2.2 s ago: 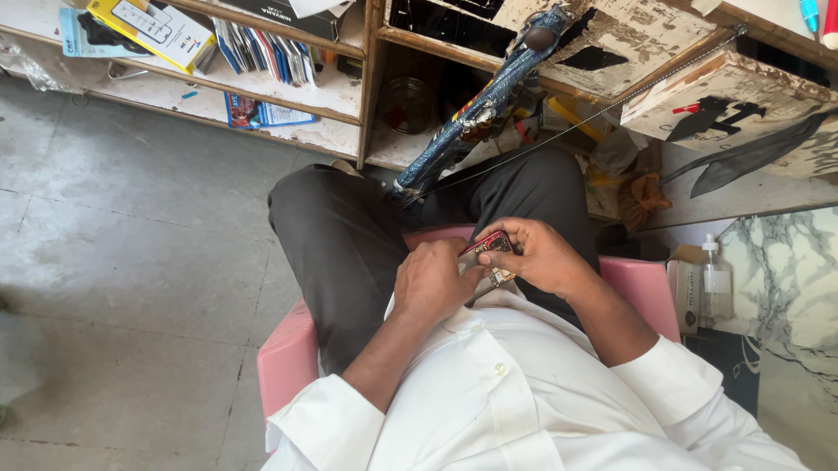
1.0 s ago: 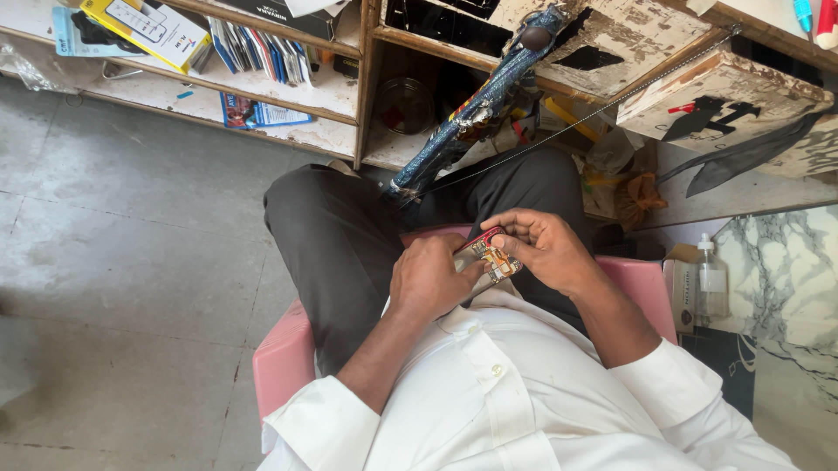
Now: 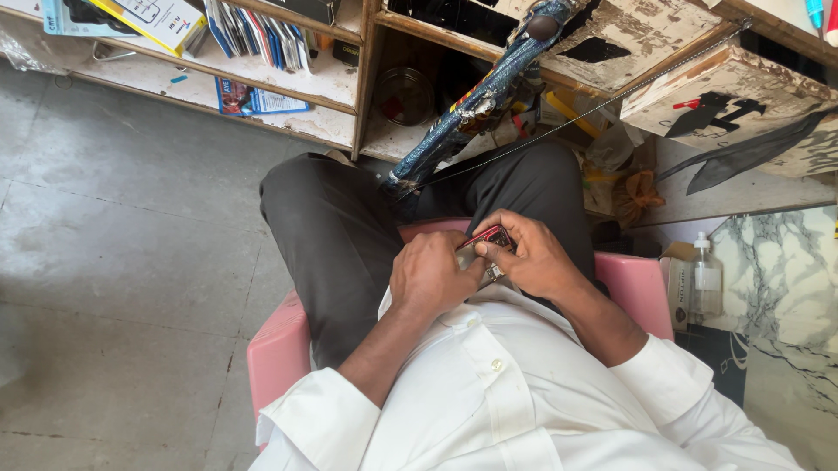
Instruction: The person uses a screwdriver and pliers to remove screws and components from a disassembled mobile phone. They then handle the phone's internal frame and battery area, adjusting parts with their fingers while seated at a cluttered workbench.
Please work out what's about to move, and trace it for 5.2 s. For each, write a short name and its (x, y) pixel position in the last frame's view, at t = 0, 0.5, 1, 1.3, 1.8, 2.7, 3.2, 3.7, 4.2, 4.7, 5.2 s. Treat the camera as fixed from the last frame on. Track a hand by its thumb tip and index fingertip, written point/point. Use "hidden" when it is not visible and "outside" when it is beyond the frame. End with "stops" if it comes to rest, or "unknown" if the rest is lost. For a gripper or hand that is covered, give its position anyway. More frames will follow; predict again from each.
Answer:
red disassembled phone frame: (478, 259) (468, 260) (468, 259) (466, 257) (470, 256) (476, 245) (469, 227) (480, 236) (462, 235) (478, 246) (477, 248)
left hand: (484, 263)/(467, 256) (482, 252)/(463, 234) (477, 248)/(463, 235) (478, 245)/(463, 236) (479, 246)/(466, 237) (485, 248)/(470, 232) (477, 250)/(477, 245) (489, 263)/(480, 271) (496, 281)/(478, 287) (486, 262)/(481, 265) (479, 233)/(466, 219)
right hand: (477, 249)/(476, 239) (486, 242)/(476, 218) (492, 236)/(477, 228) (500, 236)/(481, 223) (501, 230)/(484, 221) (497, 240)/(495, 225) (506, 267)/(517, 264) (508, 262)/(538, 255) (504, 260)/(555, 230) (498, 258)/(531, 230) (499, 235)/(491, 220)

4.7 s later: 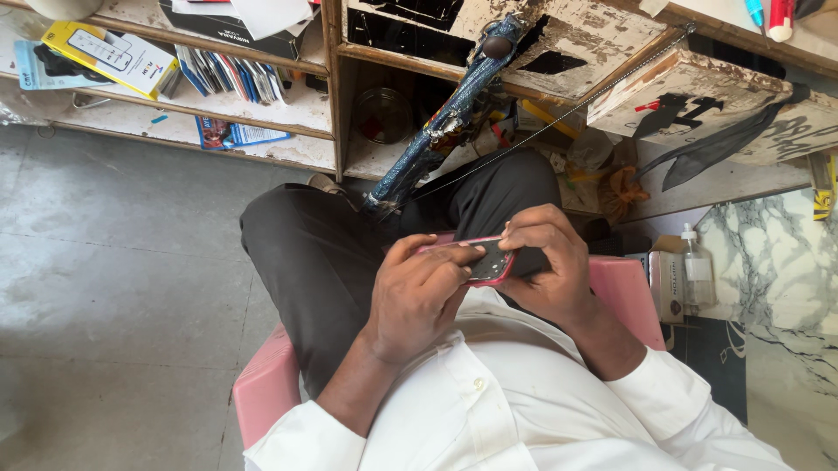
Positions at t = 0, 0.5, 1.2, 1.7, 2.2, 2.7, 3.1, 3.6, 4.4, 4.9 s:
left hand: (468, 277)/(462, 281) (460, 248)/(446, 235) (446, 237)/(443, 222) (444, 236)/(442, 222) (445, 238)/(443, 222) (458, 249)/(454, 224) (462, 249)/(454, 210) (468, 253)/(473, 226) (450, 237)/(466, 220) (443, 242)/(463, 221)
right hand: (480, 272)/(507, 242) (481, 248)/(472, 233) (489, 238)/(468, 231) (480, 247)/(467, 223) (484, 234)/(470, 232) (484, 232)/(481, 237) (474, 248)/(471, 227) (473, 243)/(466, 228) (478, 244)/(465, 242) (476, 257)/(456, 244)

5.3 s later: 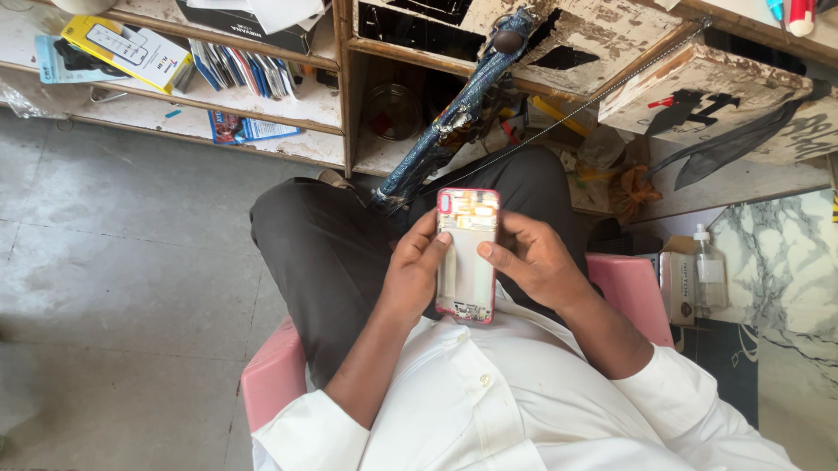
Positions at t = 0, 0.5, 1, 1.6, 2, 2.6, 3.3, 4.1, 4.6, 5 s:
left hand: (451, 234)/(459, 206) (463, 248)/(473, 211) (476, 258)/(472, 237) (474, 261)/(470, 256) (491, 271)/(472, 227) (476, 266)/(468, 225) (468, 257)/(462, 235) (467, 252)/(468, 237) stops
right hand: (482, 248)/(471, 230) (478, 247)/(484, 237) (473, 257)/(477, 248) (477, 260)/(481, 250) (476, 257)/(475, 247) (473, 251)/(470, 233) (486, 236)/(484, 216) (501, 229)/(495, 212) (512, 219)/(503, 209) (517, 219)/(509, 210)

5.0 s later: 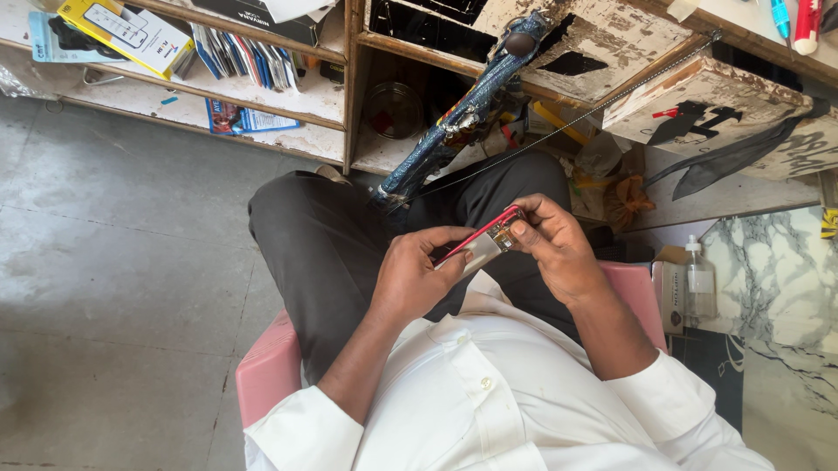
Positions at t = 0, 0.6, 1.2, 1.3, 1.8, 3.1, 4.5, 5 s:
left hand: (465, 257)/(472, 234) (436, 244)/(436, 184) (476, 258)/(470, 240) (478, 256)/(470, 238) (468, 242)/(466, 235) (464, 240)/(473, 221) (458, 243)/(472, 221) (456, 248)/(466, 224)
right hand: (518, 222)/(510, 213) (527, 266)/(533, 262) (540, 214)/(527, 195) (540, 213)/(525, 195) (536, 215)/(520, 197) (534, 216)/(517, 206) (522, 222)/(507, 209) (509, 226)/(502, 209)

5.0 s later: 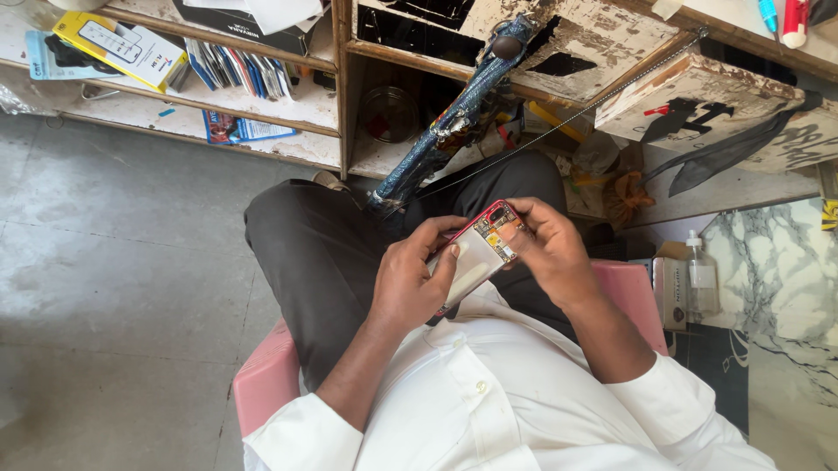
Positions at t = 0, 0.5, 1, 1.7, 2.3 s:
red disassembled phone frame: (471, 256) (472, 259) (460, 258) (450, 264) (438, 262)
left hand: (452, 251)/(461, 227) (462, 259)/(464, 234) (460, 247)/(450, 239) (457, 242)/(444, 243) (443, 233)/(435, 231)
right hand: (505, 228)/(498, 210) (486, 242)/(489, 222) (481, 247)/(475, 215) (468, 254)/(461, 224) (463, 246)/(454, 212)

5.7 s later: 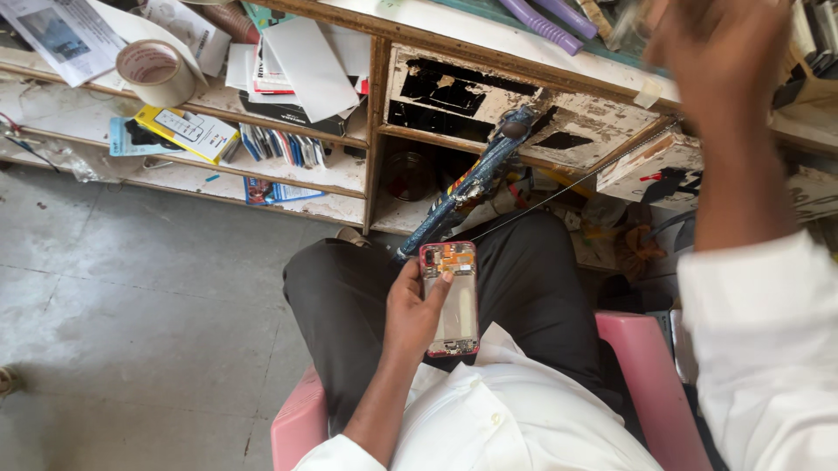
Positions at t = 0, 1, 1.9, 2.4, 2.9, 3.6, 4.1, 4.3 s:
red disassembled phone frame: (449, 298) (463, 307) (462, 307) (465, 309) stops
small silver and black phone component: hidden (491, 254) (498, 257) (489, 270) (472, 269) stops
left hand: (452, 268)/(448, 256) (466, 272)/(465, 265) (455, 269)/(466, 266) (468, 280)/(467, 269) (467, 274)/(471, 269) (460, 274)/(467, 273) (457, 271)/(467, 275) (463, 274)/(471, 281)
right hand: (644, 32)/(641, 38) (505, 243)/(492, 236) (509, 260)/(512, 239) (486, 266)/(470, 253) (466, 260)/(453, 236) (468, 256)/(462, 239) (471, 255)/(466, 240) (472, 255)/(472, 243)

